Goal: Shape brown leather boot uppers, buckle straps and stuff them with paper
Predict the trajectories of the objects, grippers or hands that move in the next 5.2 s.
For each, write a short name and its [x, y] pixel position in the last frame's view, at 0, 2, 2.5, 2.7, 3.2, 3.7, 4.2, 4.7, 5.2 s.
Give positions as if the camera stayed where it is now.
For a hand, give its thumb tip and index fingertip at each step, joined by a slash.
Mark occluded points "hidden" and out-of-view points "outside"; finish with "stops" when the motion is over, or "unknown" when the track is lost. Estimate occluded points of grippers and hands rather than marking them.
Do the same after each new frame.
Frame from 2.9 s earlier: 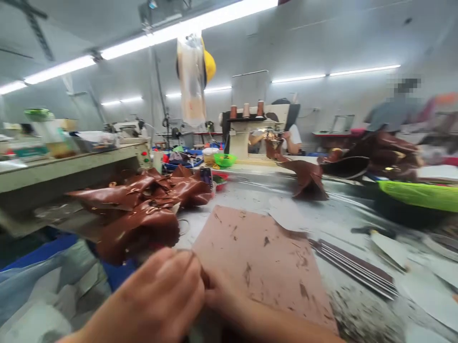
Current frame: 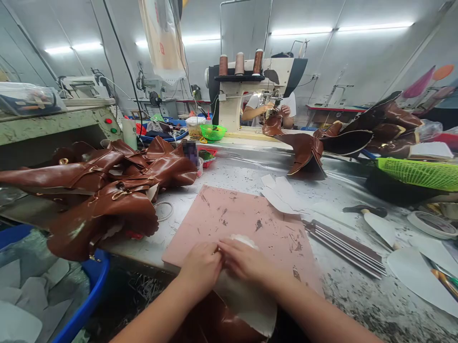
brown leather boot upper with buckle strap: [225, 310] [210, 223] [223, 220] [210, 224] [224, 216] [220, 219] [215, 215] stops
white curved heel insert: hidden hidden hidden hidden hidden [280, 203] [282, 203] [284, 205] [294, 205]
thin white curved sheet: hidden hidden hidden hidden hidden hidden hidden [293, 199] [287, 181]
right hand: [231, 263]/[218, 247] [243, 223]/[231, 201] [248, 222]/[240, 207] [228, 217]/[221, 198] [257, 223]/[245, 213] [288, 202]/[289, 202] [294, 209]/[287, 201] [301, 204]/[293, 204] [293, 173]/[293, 173]

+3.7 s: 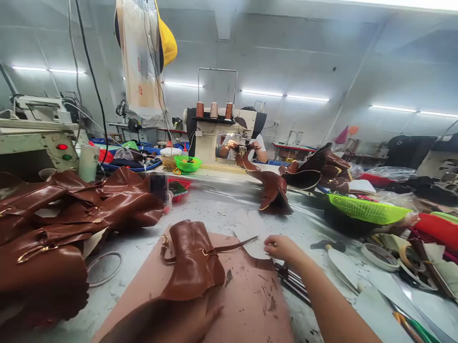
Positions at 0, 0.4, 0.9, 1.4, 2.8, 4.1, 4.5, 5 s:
white curved heel insert: [256, 248] [258, 247] [260, 250] [270, 249] [264, 253] [269, 317] hidden hidden
thin white curved sheet: hidden hidden [268, 242] [262, 221] [369, 234] [308, 280] [270, 253] [241, 233]
left hand: [217, 307]/[215, 282] [274, 285]/[268, 266] [269, 271]/[266, 258] [272, 262]/[266, 250] [244, 261]/[242, 255] [263, 313]/[257, 306] unknown
right hand: [263, 246]/[265, 245] [270, 255]/[262, 244] [276, 248]/[269, 248] [266, 213]/[267, 212] [403, 229]/[397, 240] [329, 287]/[315, 284] unknown

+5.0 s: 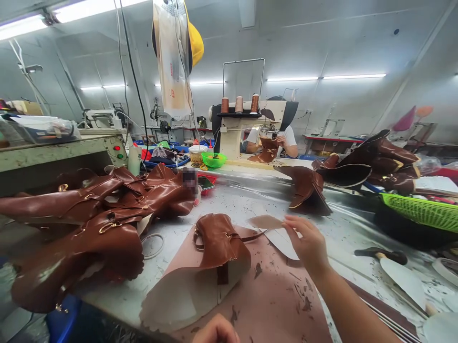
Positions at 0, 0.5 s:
thin white curved sheet: [270, 224] [290, 247]
right hand: [289, 223]/[286, 225] [300, 263]/[295, 259]

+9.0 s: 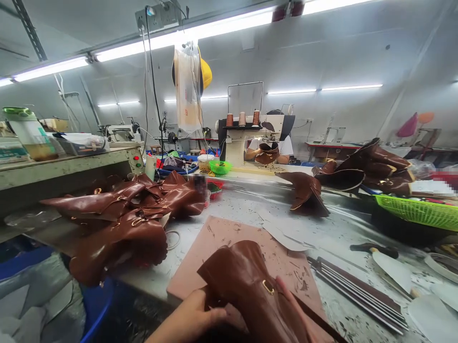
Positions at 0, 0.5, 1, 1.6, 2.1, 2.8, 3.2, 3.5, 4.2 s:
brown leather boot upper with buckle strap: [249, 291] [244, 307] [253, 322] [250, 329] [245, 326] [238, 324] [254, 319] [250, 316] [248, 323]
left hand: [225, 312]/[230, 304] [193, 317]/[197, 315] outside outside [228, 316]/[228, 337] unknown
right hand: [283, 326]/[267, 274] [309, 313]/[309, 314] [313, 342]/outside [262, 307]/[253, 310] [260, 320]/[248, 318] [246, 331]/outside [273, 306]/[262, 304] [296, 301]/[289, 304] [269, 316]/[273, 331]

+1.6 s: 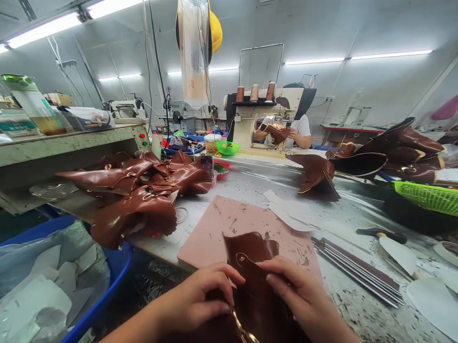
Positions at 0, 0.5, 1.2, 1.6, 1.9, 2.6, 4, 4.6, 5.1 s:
brown leather boot upper with buckle strap: [254, 291] [250, 288] [245, 286] [259, 284] [255, 281] [252, 286] [255, 283] [261, 293] [258, 291]
left hand: [233, 308]/[234, 310] [234, 279]/[233, 295] unknown
right hand: [266, 274]/[257, 276] [263, 284]/[252, 282] [252, 293]/[242, 303] [280, 274]/[270, 271] [299, 271]/[293, 273] [273, 282]/[277, 294] [276, 260]/[278, 267] [283, 262]/[279, 262] [270, 276]/[264, 267]

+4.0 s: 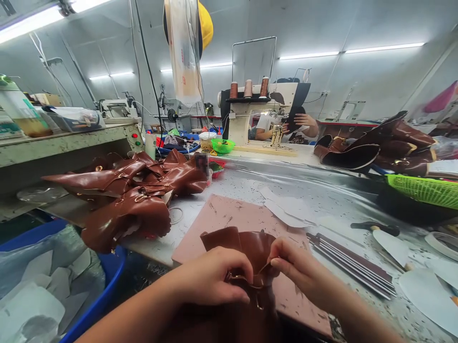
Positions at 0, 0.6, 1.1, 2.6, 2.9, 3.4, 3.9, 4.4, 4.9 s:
brown leather boot upper with buckle strap: [247, 284] [253, 294] [250, 292] [242, 294] [240, 294] [250, 296] [253, 290] [251, 287] [252, 292]
left hand: [250, 305]/[257, 291] [249, 299]/[255, 288] [258, 306]/[256, 295] [252, 277]/[248, 271] [255, 284]/[246, 277] [258, 296]/[262, 287] [256, 291]/[261, 284] [249, 293]/[253, 281] [251, 288]/[253, 289]
right hand: [269, 259]/[271, 266] [275, 261]/[272, 261] [262, 276]/[256, 267] [260, 275]/[252, 278] [255, 309]/[245, 308] [271, 279]/[271, 294] [267, 291]/[270, 295] [264, 289]/[261, 294] [265, 289]/[261, 297]

